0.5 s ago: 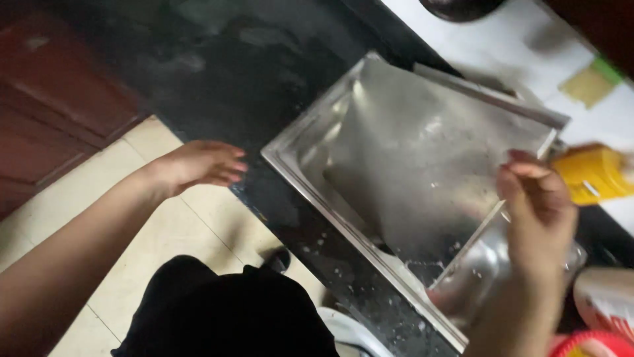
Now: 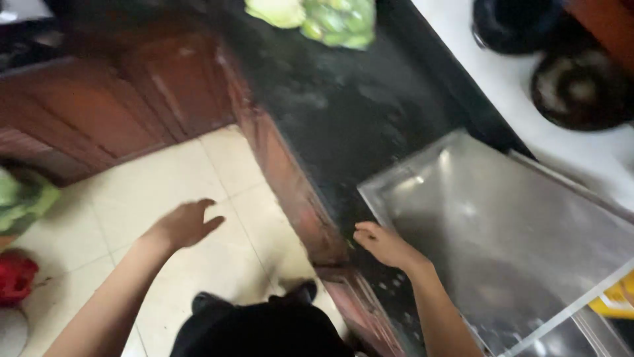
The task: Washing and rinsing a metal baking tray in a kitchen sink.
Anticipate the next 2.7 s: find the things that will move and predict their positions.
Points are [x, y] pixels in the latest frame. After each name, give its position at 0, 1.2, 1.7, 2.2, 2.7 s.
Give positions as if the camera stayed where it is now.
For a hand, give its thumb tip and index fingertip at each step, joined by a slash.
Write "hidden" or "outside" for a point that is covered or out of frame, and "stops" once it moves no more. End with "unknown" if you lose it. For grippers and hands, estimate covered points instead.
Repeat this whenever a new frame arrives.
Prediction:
left hand: [224, 223]/[217, 206] outside outside outside outside
right hand: [357, 237]/[354, 227] outside outside outside outside

